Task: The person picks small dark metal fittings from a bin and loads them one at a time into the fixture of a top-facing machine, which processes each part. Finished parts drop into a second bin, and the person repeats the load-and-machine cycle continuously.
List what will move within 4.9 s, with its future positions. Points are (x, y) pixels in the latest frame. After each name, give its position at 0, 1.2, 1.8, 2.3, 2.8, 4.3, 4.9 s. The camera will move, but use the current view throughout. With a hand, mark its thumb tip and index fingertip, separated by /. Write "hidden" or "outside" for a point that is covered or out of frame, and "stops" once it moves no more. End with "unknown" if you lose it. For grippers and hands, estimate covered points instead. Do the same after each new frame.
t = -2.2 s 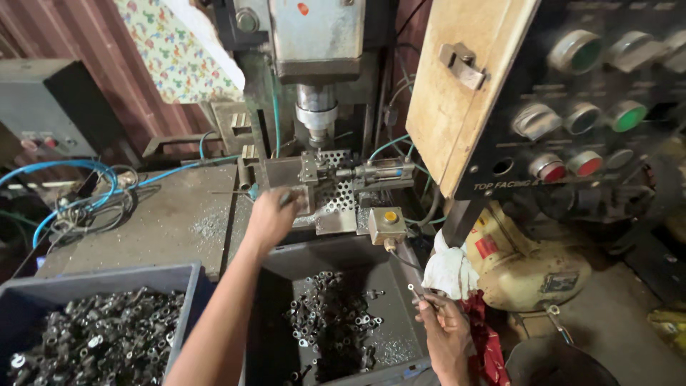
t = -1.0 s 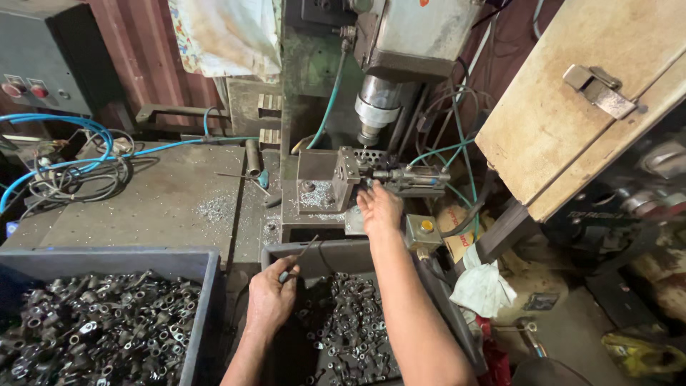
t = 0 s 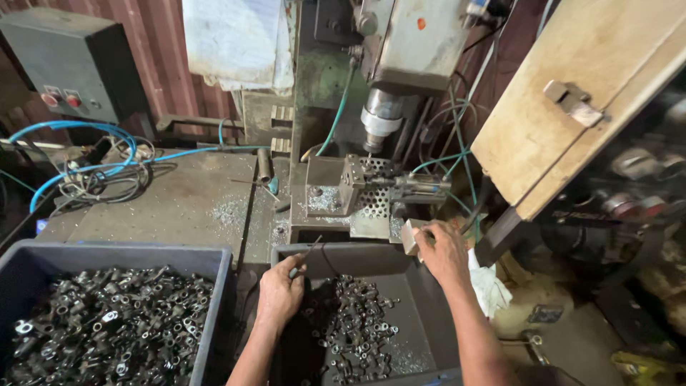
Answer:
thin metal rod tool: (305, 257) hidden hidden (239, 297) (325, 301) (338, 324) hidden
small dark metal fitting: hidden hidden hidden (269, 312) (360, 321) (385, 321) (385, 332)
left hand: (300, 270)/(302, 254) (167, 317)/(168, 318) (173, 311)/(167, 305) (251, 300)/(248, 293) (338, 303)/(335, 302) (349, 322)/(343, 312) (337, 188)/(333, 190)
right hand: (416, 233)/(426, 229) (362, 333)/(368, 315) (367, 323)/(372, 309) (361, 320)/(370, 301) (360, 322)/(366, 304) (393, 321)/(387, 311) (382, 344)/(385, 330)

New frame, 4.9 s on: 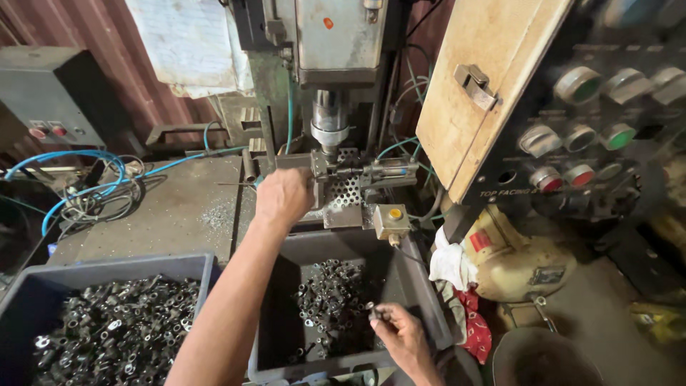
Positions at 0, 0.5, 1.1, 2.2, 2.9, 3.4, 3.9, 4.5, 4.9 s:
small dark metal fitting: (374, 311) (367, 319) (366, 317) (343, 179) (336, 172) stops
left hand: (308, 181)/(306, 183) (315, 179)/(315, 186) (320, 183)/(320, 184) (313, 369)/(315, 333) (311, 364)/(312, 329) (212, 315)/(208, 301) (150, 327)/(152, 336) (148, 323)/(150, 334) (142, 326)/(144, 336)
right hand: (374, 322)/(376, 309) (374, 331)/(376, 326) (376, 327)/(375, 321) (352, 177)/(354, 177) (393, 226)/(401, 213) (408, 281)/(419, 256) (390, 287)/(397, 272) (386, 284)/(383, 281) (386, 281)/(380, 284)

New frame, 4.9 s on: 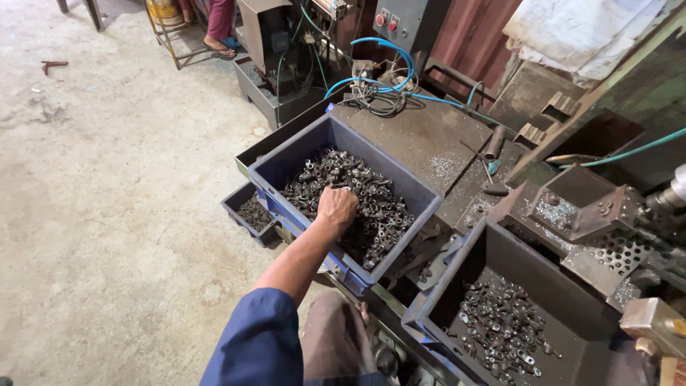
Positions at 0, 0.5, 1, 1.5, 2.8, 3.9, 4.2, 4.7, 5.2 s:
thin metal rod tool: hidden (500, 245) (545, 351) (486, 308) hidden hidden hidden (447, 314) (449, 314)
small dark metal fitting: hidden hidden (529, 342) outside outside outside outside (604, 286) (627, 238)
left hand: (350, 203)/(345, 209) (476, 294)/(476, 283) (491, 372)/(511, 357) (448, 337)/(473, 323) (600, 215)/(593, 219) (604, 213)/(597, 215) (609, 225)/(605, 220) (427, 321)/(449, 309) (427, 326)/(439, 314)
right hand: (556, 355)/(539, 348) (523, 339)/(490, 332) (528, 346)/(516, 325) outside outside outside outside (606, 303)/(605, 295) (634, 237)/(634, 236)

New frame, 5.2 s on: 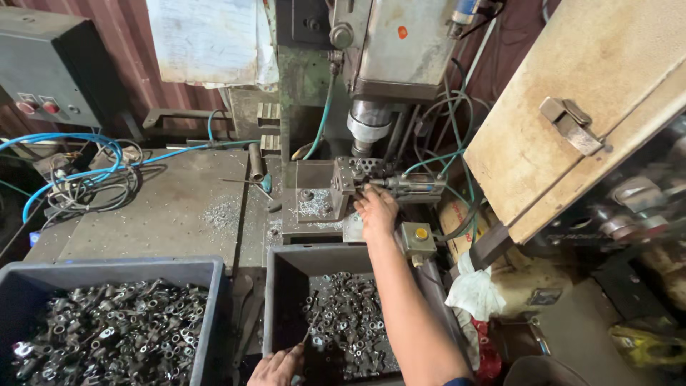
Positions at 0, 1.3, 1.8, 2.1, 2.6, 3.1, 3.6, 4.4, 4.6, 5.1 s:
thin metal rod tool: (307, 336) (118, 327) (125, 327) (129, 326) (129, 324) (126, 320) (190, 325) (313, 336) (320, 320) (297, 331)
small dark metal fitting: hidden hidden hidden hidden hidden hidden hidden (346, 367) (364, 357) (432, 315)
left hand: (297, 364)/(298, 346) (141, 334)/(139, 325) (143, 339)/(139, 331) (145, 340)/(141, 333) stops
right hand: (366, 183)/(367, 181) (416, 322)/(430, 296) (415, 324)/(422, 305) (414, 323)/(421, 306) (414, 325)/(421, 308) (413, 325)/(420, 307) (393, 333)/(396, 312) (344, 381)/(340, 366) (365, 365)/(362, 352) (425, 321)/(430, 307)

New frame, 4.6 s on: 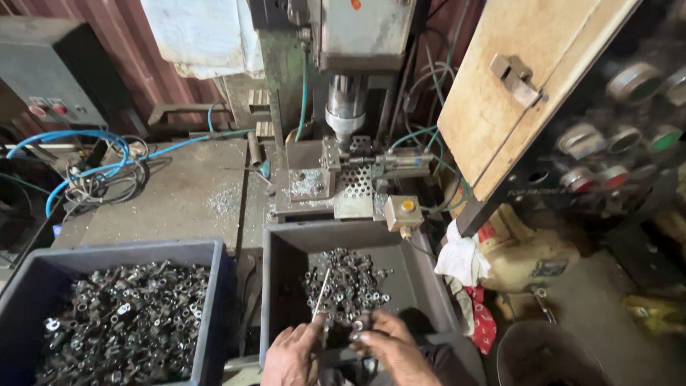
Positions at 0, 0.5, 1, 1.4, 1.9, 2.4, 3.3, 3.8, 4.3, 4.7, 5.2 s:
thin metal rod tool: (320, 296) (297, 305) hidden hidden hidden (301, 209) (273, 298) (271, 299) (270, 296) stops
small dark metal fitting: (359, 326) (429, 286) (418, 286) (414, 285) (414, 286) (416, 283) (359, 169) (349, 161) stops
left hand: (313, 358)/(317, 313) (298, 307)/(305, 291) (315, 173)/(321, 170) (326, 170)/(324, 174) (327, 169)/(325, 173) (310, 208)/(312, 201) (274, 340)/(275, 314) (272, 335)/(274, 315) (271, 334)/(274, 310) stops
right hand: (364, 336)/(361, 324) (424, 294)/(429, 281) (413, 300)/(417, 285) (417, 300)/(418, 292) (418, 301)/(418, 293) (421, 293)/(421, 284) (368, 167)/(370, 167) (385, 204)/(392, 190) (360, 270)/(362, 253) (341, 316)/(338, 304) (342, 324)/(345, 314)

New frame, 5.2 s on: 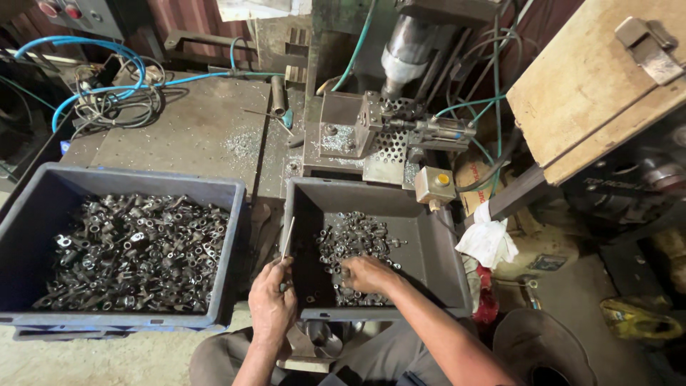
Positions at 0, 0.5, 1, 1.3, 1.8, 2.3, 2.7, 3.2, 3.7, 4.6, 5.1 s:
thin metal rod tool: (287, 244) (285, 244) (285, 244) (285, 244) (215, 245) (156, 246) (160, 248) (179, 237) (201, 224) outside outside
small dark metal fitting: (345, 272) (379, 226) (388, 230) (391, 231) (396, 247) hidden hidden hidden hidden hidden hidden
small dark metal fitting: hidden hidden hidden hidden hidden hidden hidden hidden (237, 251) (382, 269) (379, 270)
left hand: (285, 284)/(289, 259) (284, 283)/(287, 258) (284, 280)/(288, 258) (284, 282)/(288, 257) (172, 248)/(174, 243) (159, 271)/(161, 281) (163, 275)/(164, 278) (173, 276)/(174, 276) (234, 260)/(223, 254) (441, 3)/outside outside
right hand: (346, 285)/(349, 276) (395, 225)/(398, 212) (407, 231)/(412, 218) (409, 235)/(414, 223) (416, 246)/(420, 234) (394, 279)/(396, 258) (385, 286)/(385, 270) (382, 285)/(383, 270) (341, 290)/(338, 272) (379, 274)/(376, 263) (375, 278)/(376, 264)

